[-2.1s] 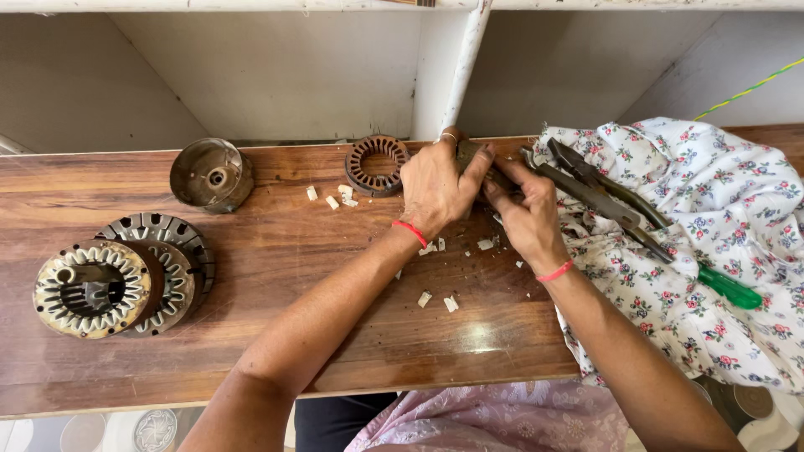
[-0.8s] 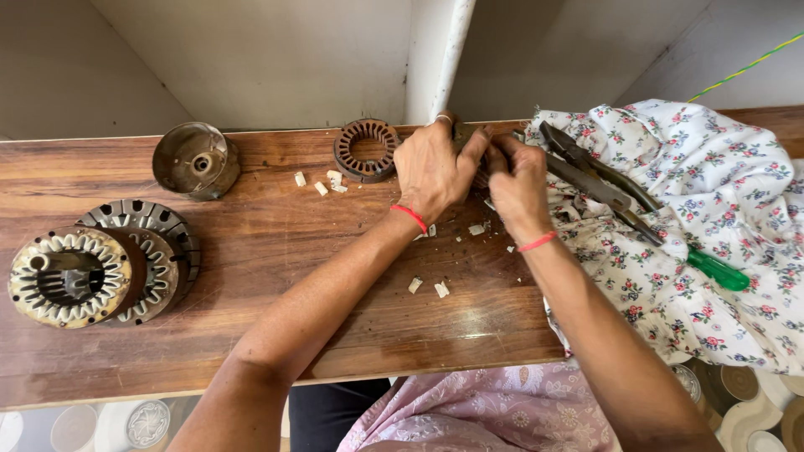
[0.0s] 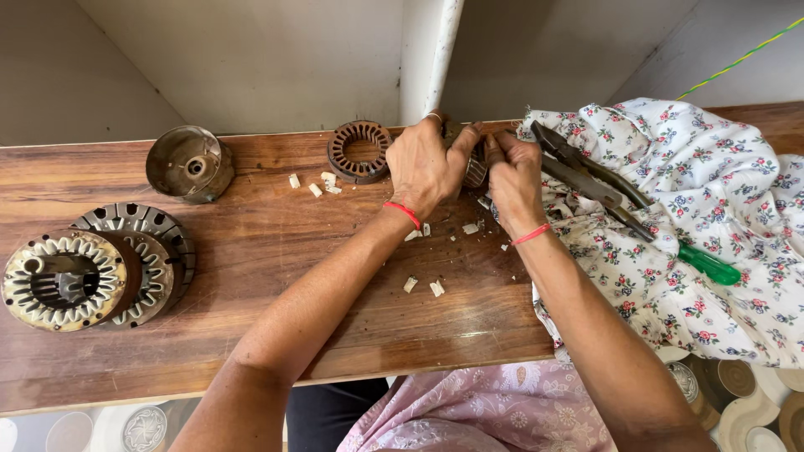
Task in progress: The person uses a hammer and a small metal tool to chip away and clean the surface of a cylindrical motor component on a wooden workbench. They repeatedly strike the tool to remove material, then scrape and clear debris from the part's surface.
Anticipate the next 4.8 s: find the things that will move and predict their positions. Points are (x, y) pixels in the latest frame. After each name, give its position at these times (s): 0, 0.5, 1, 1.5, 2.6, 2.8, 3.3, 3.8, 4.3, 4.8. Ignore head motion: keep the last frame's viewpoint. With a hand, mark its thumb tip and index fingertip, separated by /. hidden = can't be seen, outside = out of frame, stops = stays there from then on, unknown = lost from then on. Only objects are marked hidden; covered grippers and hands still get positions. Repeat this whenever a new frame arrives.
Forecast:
dark sandpaper strip: (491, 151) (488, 148) (493, 147) (527, 149) (489, 147) hidden hidden hidden hidden hidden
left hand: (477, 125)/(447, 125) (477, 122)/(449, 125) (473, 123)/(441, 130) (488, 140)/(458, 111) (475, 119)/(463, 109) (478, 121)/(463, 108) (477, 121)/(463, 111) (472, 120)/(462, 112) stops
right hand: (488, 143)/(474, 146) (487, 141)/(472, 141) (500, 142)/(487, 138) (503, 143)/(502, 141) (488, 148)/(493, 125) (495, 129)/(489, 137) (494, 129)/(487, 128) (491, 136)/(478, 122) (495, 131)/(474, 136) (491, 135)/(482, 117)

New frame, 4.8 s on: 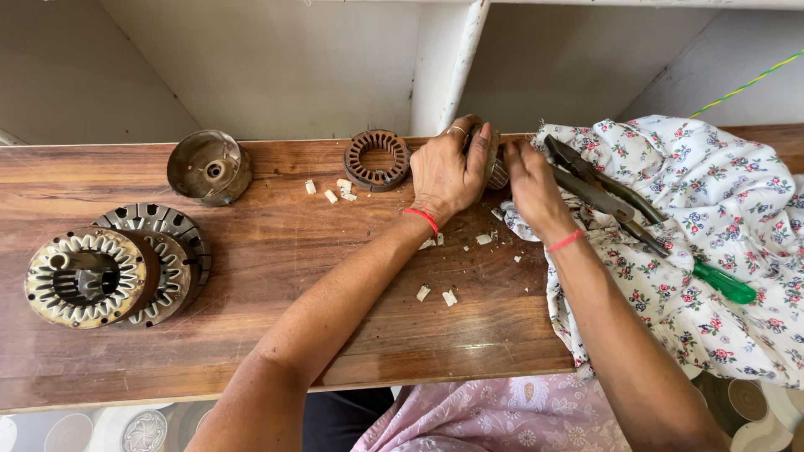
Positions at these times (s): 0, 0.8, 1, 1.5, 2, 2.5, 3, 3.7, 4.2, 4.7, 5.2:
dark sandpaper strip: hidden (498, 158) (499, 164) (503, 178) (508, 192) (493, 167) (501, 171) hidden hidden hidden hidden
left hand: (486, 124)/(476, 119) (479, 126)/(473, 125) (482, 127)/(474, 122) (480, 129)/(473, 123) (499, 156)/(471, 130) (489, 137)/(455, 157) (498, 143)/(456, 153) (497, 147)/(463, 147) (499, 145)/(461, 151) (498, 148)/(463, 150) (499, 141)/(464, 149)
right hand: (507, 144)/(498, 126) (494, 170)/(507, 162) (504, 158)/(509, 164) (497, 165)/(506, 168) (500, 166)/(485, 158) (485, 172)/(494, 143) (479, 175)/(487, 147) (491, 136)/(486, 141) (493, 136)/(489, 139) (492, 142)/(488, 146) (499, 141)/(495, 146)

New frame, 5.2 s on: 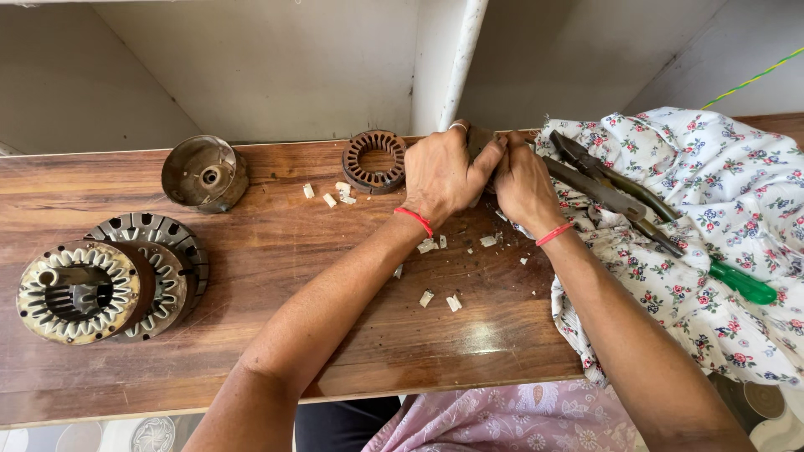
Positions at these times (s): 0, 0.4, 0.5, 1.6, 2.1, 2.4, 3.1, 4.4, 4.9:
dark sandpaper strip: hidden hidden hidden (533, 159) (504, 150) (503, 160) (499, 184) (494, 195) (492, 197)
left hand: (503, 139)/(468, 148) (502, 139)/(468, 152) (501, 140)/(467, 149) (490, 132)/(479, 119) (496, 122)/(472, 129) (502, 131)/(476, 124) (502, 129)/(479, 132) (502, 126)/(481, 123) (498, 127)/(483, 125)
right hand: (504, 139)/(500, 144) (509, 143)/(499, 148) (507, 141)/(497, 145) (533, 125)/(538, 137) (504, 151)/(501, 146) (506, 134)/(503, 162) (508, 159)/(506, 147) (509, 131)/(502, 149) (514, 140)/(508, 143)

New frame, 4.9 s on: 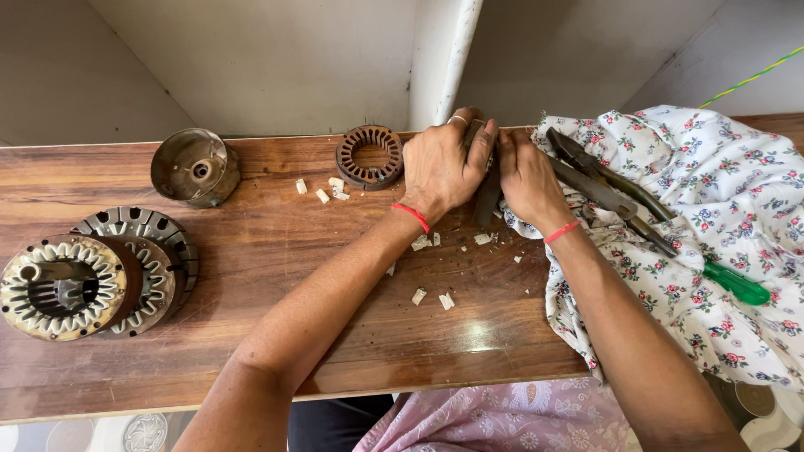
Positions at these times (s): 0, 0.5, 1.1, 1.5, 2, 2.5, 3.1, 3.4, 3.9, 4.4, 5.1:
dark sandpaper strip: (487, 195) (482, 197) (488, 194) (498, 208) (491, 209) (488, 205) (486, 202) (487, 198) (510, 194) (502, 200) (507, 192)
left hand: (492, 124)/(477, 122) (491, 123)/(481, 125) (485, 121)/(475, 124) (482, 120)/(475, 126) (484, 123)/(478, 125) (486, 122)/(478, 123) (484, 124)/(478, 128) (481, 128)/(477, 118) (494, 145)/(478, 112) (495, 136)/(474, 122) (486, 121)/(465, 125)
right hand: (509, 137)/(502, 141) (510, 146)/(512, 143) (507, 135)/(497, 145) (502, 158)/(496, 150) (500, 163)/(506, 156) (505, 151)/(511, 147) (507, 158)/(512, 156) (503, 138)/(500, 150) (516, 141)/(498, 128) (494, 163)/(487, 147) (508, 150)/(493, 138)

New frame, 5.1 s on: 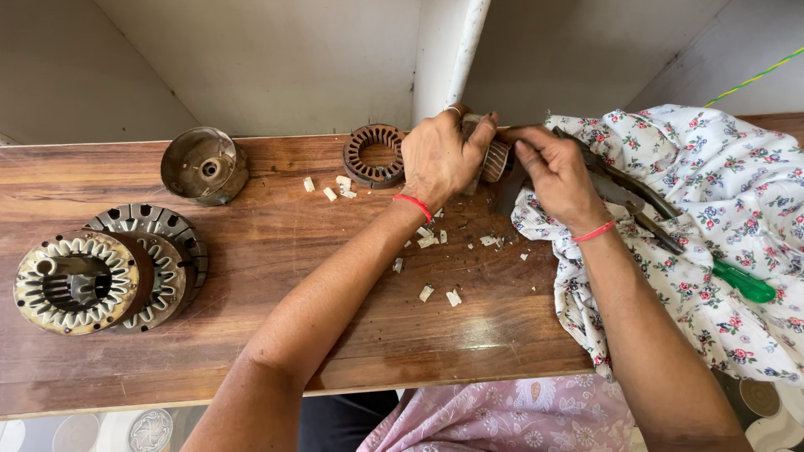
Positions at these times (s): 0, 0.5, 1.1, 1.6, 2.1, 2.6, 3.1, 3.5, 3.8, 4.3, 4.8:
dark sandpaper strip: (510, 188) (500, 193) (488, 187) (488, 179) (484, 188) (488, 183) (529, 167) (506, 177) (515, 156) (491, 206) (492, 208)
left hand: (490, 118)/(469, 122) (496, 117)/(463, 130) (497, 125)/(468, 123) (497, 126)/(465, 122) (500, 128)/(469, 124) (490, 119)/(460, 112) (495, 137)/(473, 106) (486, 145)/(465, 121) (497, 138)/(456, 117) (492, 136)/(469, 129) (492, 138)/(471, 128)
right hand: (511, 146)/(497, 135) (489, 155)/(498, 136) (502, 131)/(500, 119) (497, 123)/(492, 133) (501, 131)/(497, 140) (493, 133)/(500, 139) (529, 128)/(534, 115) (501, 138)/(505, 139) (499, 144)/(512, 137) (499, 152)/(502, 150) (499, 155)/(498, 149)

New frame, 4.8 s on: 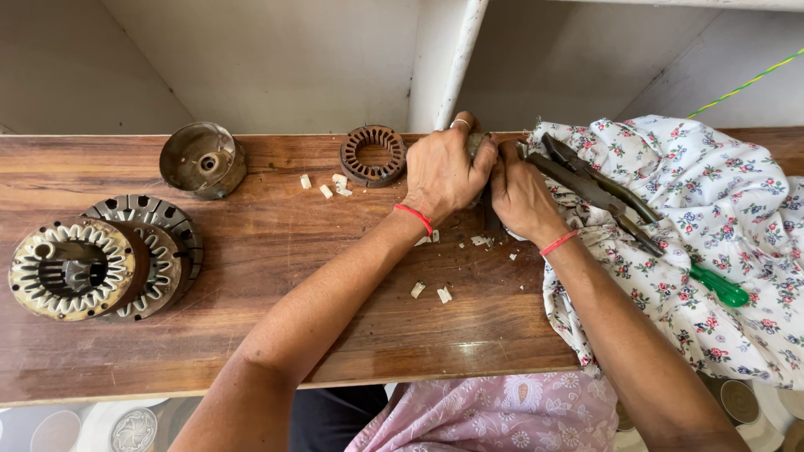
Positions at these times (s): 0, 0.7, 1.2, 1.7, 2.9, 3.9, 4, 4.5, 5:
dark sandpaper strip: (489, 210) (491, 196) (484, 200) (479, 213) (481, 204) (487, 203) (484, 227) (495, 198) (483, 157)
left hand: (492, 140)/(472, 129) (497, 142)/(478, 130) (494, 138)/(474, 132) (493, 143)/(473, 134) (494, 138)/(474, 135) (494, 133)/(475, 130) (494, 135)/(476, 137) (501, 162)/(485, 131) (481, 120)/(461, 113)
right hand: (497, 158)/(496, 152) (494, 134)/(492, 147) (495, 137)/(490, 146) (498, 159)/(503, 156) (499, 145)/(493, 157) (500, 153)/(499, 149) (498, 166)/(505, 157) (505, 146)/(485, 155) (491, 152)/(502, 145)

